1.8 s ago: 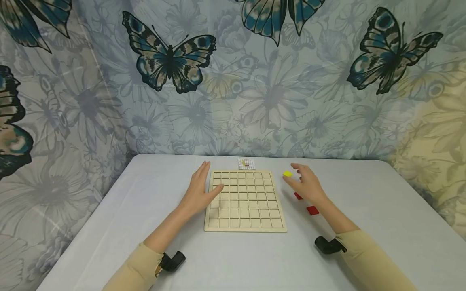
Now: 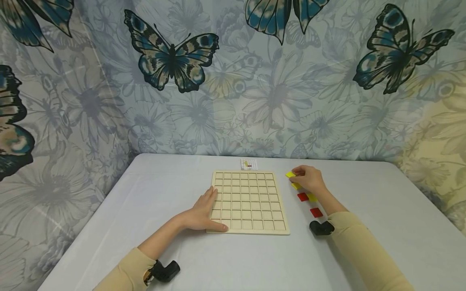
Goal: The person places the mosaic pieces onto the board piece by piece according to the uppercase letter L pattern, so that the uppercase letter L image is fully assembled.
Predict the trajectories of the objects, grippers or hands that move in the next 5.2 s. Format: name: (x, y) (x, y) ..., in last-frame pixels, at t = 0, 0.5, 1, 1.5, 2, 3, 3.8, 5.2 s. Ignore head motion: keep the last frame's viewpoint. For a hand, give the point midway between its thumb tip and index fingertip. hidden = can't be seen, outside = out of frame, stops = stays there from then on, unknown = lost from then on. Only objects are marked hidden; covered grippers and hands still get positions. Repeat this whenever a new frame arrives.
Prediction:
yellow square mosaic tile: (291, 175) (290, 174) (281, 173) (263, 175) (249, 179) (238, 181) stops
right hand: (299, 175) (298, 174) (288, 174) (271, 176) (255, 180) (244, 182) (244, 183) (271, 178)

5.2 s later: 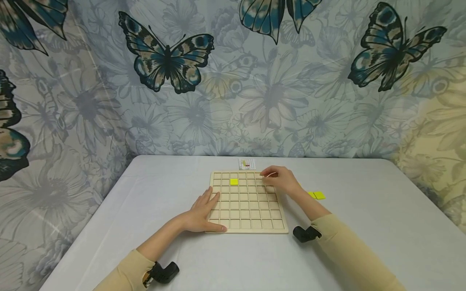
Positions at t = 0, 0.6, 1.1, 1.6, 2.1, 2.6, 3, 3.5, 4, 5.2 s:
yellow square mosaic tile: hidden hidden (293, 183) (288, 185) (288, 185) (288, 185) (288, 185) (284, 185) (274, 186) (243, 189)
right hand: (269, 177) (292, 179) (298, 182) (293, 183) (295, 185) (295, 185) (295, 185) (291, 185) (280, 185) (249, 190)

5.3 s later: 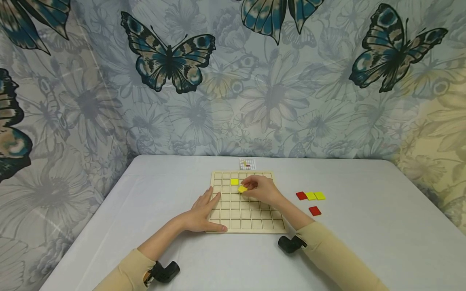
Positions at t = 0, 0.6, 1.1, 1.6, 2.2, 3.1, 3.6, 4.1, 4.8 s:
right hand: (248, 190) (243, 191) (242, 190) (241, 191) (243, 189) (272, 190) (287, 192) (304, 197) (317, 198)

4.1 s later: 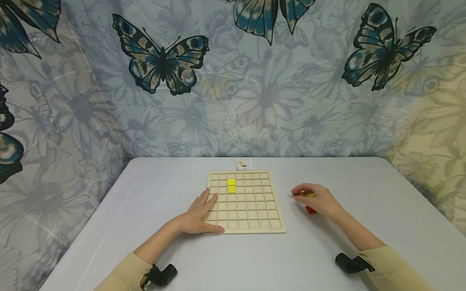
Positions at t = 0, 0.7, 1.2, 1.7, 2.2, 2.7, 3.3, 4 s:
yellow square mosaic tile: (309, 195) (307, 194) (306, 195) (305, 195) (305, 195) (303, 195) (285, 196) (262, 197)
right hand: (300, 196) (312, 196) (313, 196) (313, 197) (313, 197) (311, 197) (293, 197) (270, 198)

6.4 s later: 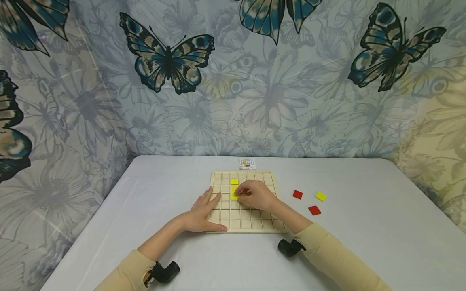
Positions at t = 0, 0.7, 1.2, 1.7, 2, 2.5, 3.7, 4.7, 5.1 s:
yellow square mosaic tile: (320, 196) (320, 196) (320, 196) (320, 196) (320, 196) hidden (321, 195) (304, 191) (293, 192)
right hand: (243, 198) (260, 199) (276, 201) (296, 196) (306, 193) (323, 194) (329, 197) (312, 191) (300, 193)

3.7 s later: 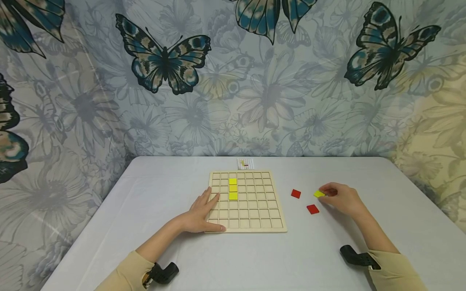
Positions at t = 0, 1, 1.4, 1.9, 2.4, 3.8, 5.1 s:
yellow square mosaic tile: (319, 194) (302, 190) (290, 192) (274, 196) (260, 200) (234, 206) (233, 204)
right hand: (327, 196) (310, 190) (298, 192) (282, 196) (268, 202) (242, 208) (244, 205)

